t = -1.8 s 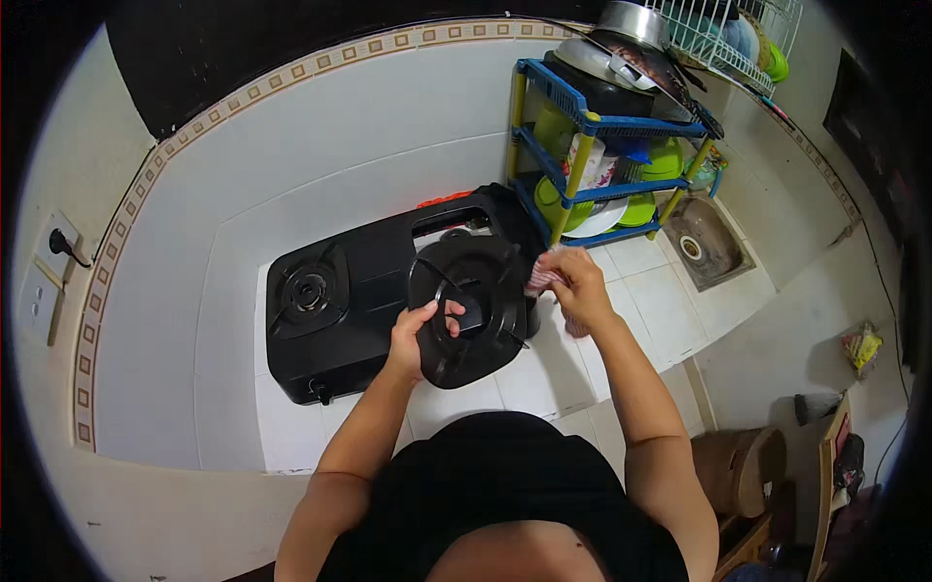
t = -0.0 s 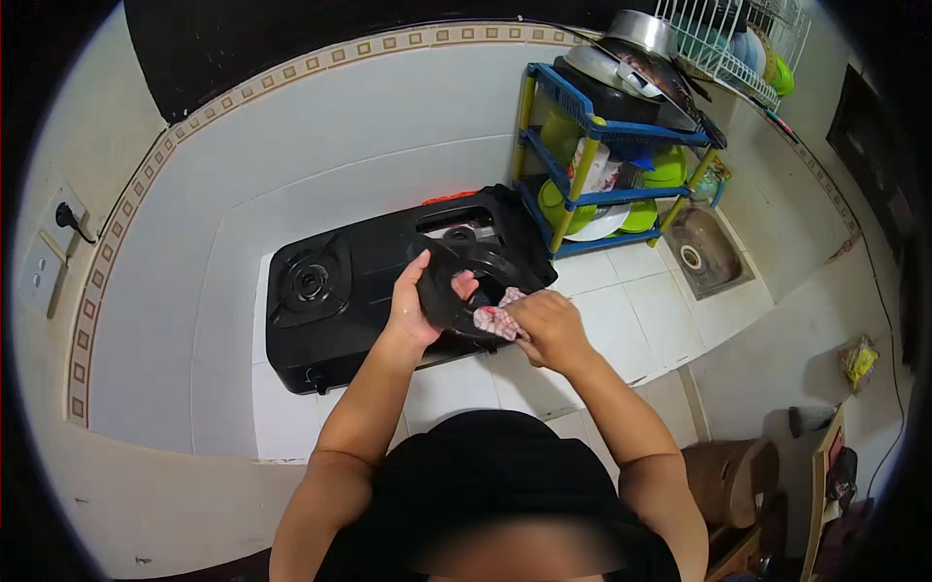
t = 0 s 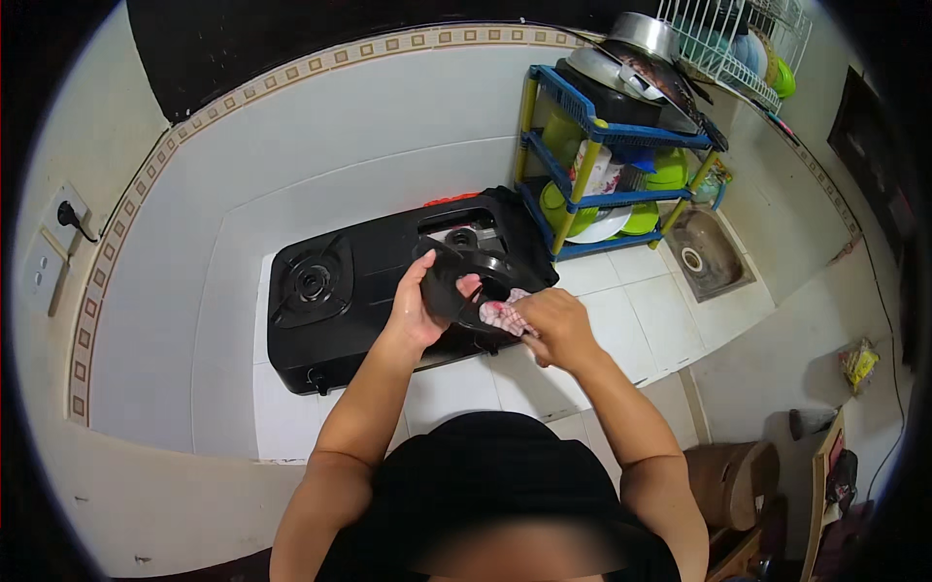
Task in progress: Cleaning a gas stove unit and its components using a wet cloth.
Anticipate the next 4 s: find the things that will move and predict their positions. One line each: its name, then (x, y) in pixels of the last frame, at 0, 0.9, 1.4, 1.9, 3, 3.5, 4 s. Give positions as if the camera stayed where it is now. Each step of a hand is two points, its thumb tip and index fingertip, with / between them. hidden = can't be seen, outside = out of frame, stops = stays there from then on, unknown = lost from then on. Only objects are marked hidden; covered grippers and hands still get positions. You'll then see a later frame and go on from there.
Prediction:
black burner pan support: (475, 292) (500, 301) (503, 287) (479, 275) (475, 324) (427, 308) (383, 283)
pink checkered cloth: (505, 314) (524, 238) (489, 261) (516, 317) (456, 284) (471, 313) (382, 338)
left hand: (424, 248)/(458, 255) (467, 274)/(497, 292) (444, 257)/(479, 265) (432, 262)/(458, 263) (433, 307)/(448, 302) (380, 298)/(403, 299) (338, 280)/(369, 283)
right hand: (526, 330)/(517, 310) (526, 267)/(519, 239) (470, 301)/(465, 276) (511, 352)/(497, 339) (444, 313)/(431, 289) (490, 295)/(489, 275) (380, 356)/(370, 338)

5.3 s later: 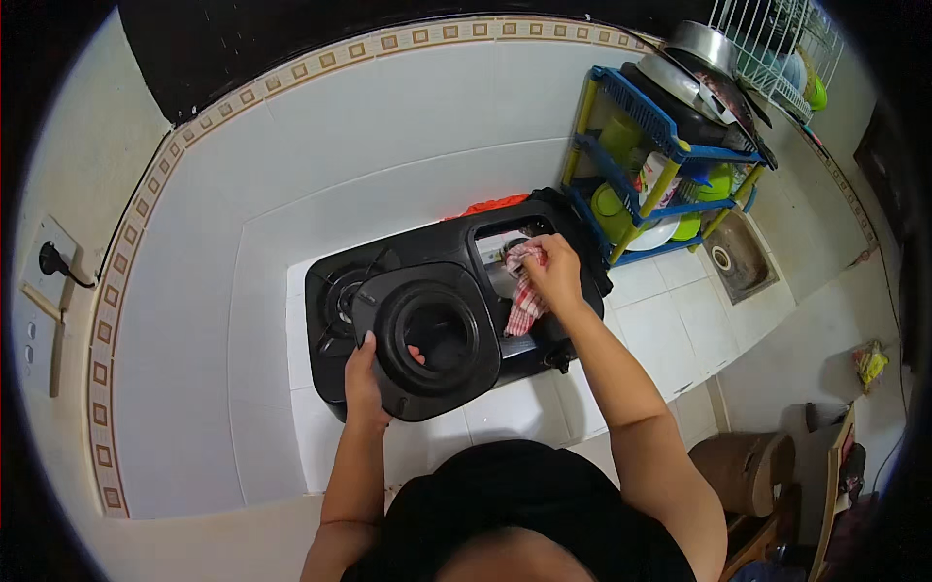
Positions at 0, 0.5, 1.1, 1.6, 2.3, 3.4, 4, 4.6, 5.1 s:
black burner pan support: (427, 339) (392, 354) (354, 364) (340, 356) (351, 347) (354, 351) (345, 352) (339, 345) (328, 361)
pink checkered cloth: (526, 284) (518, 266) (527, 290) (454, 307) (513, 241) (530, 323) (516, 324) (495, 334) (456, 250)
left hand: (367, 331)/(398, 334) (334, 356)/(364, 355) (296, 378)/(327, 374) (281, 381)/(310, 373) (290, 365)/(318, 354) (291, 372)/(325, 366) (279, 376)/(314, 368) (278, 372)/(312, 366) (267, 399)/(299, 382)
right hand: (527, 259)/(528, 244) (516, 270)/(519, 257) (536, 280)/(527, 272) (428, 313)/(423, 283) (493, 210)/(504, 216) (508, 329)/(523, 297) (511, 334)/(498, 309) (464, 349)/(462, 319) (429, 235)/(433, 221)

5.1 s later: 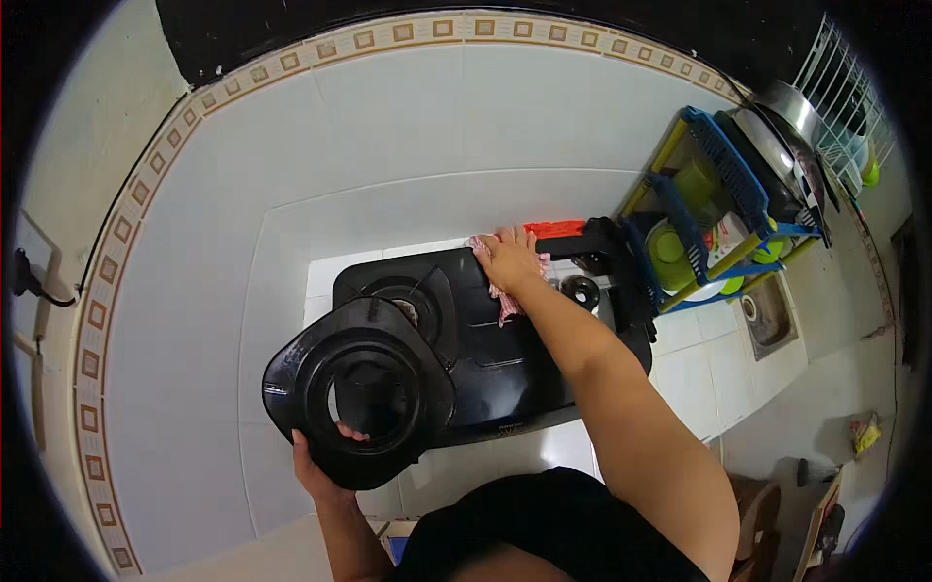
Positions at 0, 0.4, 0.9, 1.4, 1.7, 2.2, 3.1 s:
black burner pan support: (358, 391) (392, 377) (577, 296) stops
pink checkered cloth: (502, 272) (483, 308) (583, 367) (625, 365) (626, 377) stops
left hand: (286, 432)/(324, 416) (329, 420)/(379, 401) (593, 368)/(592, 311) (604, 347)/(604, 313) (600, 348)/(597, 315) (598, 352)/(595, 318) (599, 356)/(597, 322)
right hand: (476, 252)/(481, 235) (455, 313)/(450, 282) (556, 387)/(544, 363) (620, 370)/(627, 345) (624, 378)/(635, 352) stops

